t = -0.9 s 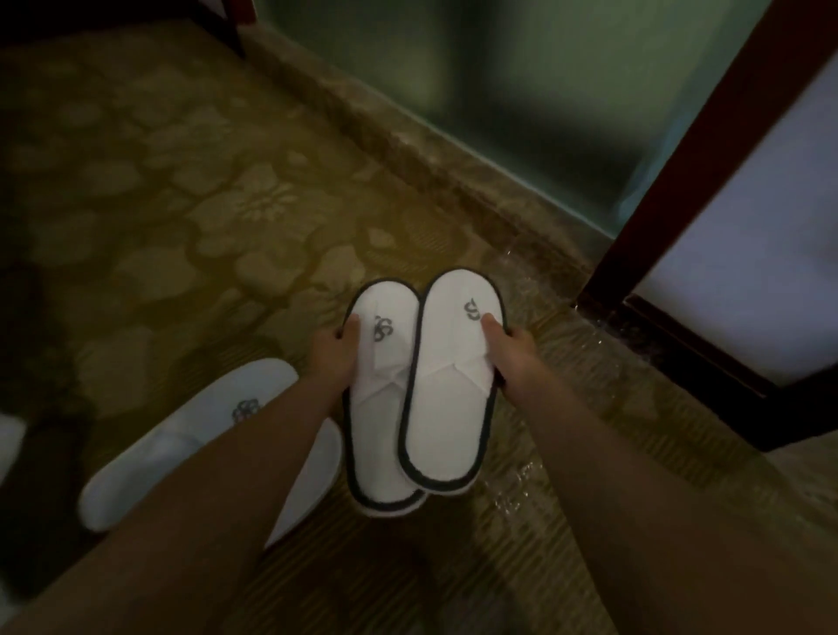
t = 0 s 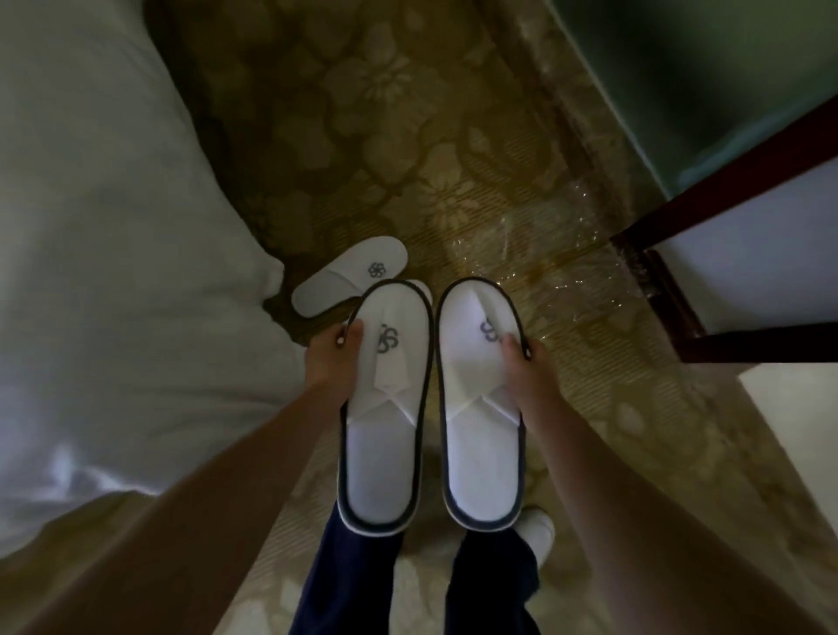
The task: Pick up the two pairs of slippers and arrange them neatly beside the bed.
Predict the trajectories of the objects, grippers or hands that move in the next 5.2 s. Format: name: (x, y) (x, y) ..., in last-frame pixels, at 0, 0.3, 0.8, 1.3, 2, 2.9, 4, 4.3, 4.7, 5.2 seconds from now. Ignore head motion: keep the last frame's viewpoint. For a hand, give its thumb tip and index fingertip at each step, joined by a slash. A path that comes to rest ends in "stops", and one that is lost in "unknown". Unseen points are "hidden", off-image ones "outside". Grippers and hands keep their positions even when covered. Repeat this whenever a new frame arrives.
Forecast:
white slipper with dark trim: (386, 406) (326, 390) (199, 556) outside outside outside outside outside outside outside
white slipper with dark trim: (481, 403) (448, 375) (364, 489) outside outside outside outside outside outside outside
left hand: (357, 317)/(360, 343) (263, 272)/(279, 299) (67, 417)/(93, 479) outside outside outside outside outside outside outside
right hand: (505, 332)/(502, 338) (479, 274)/(483, 284) (379, 373)/(402, 335) (119, 586)/(182, 499) outside outside outside outside outside outside

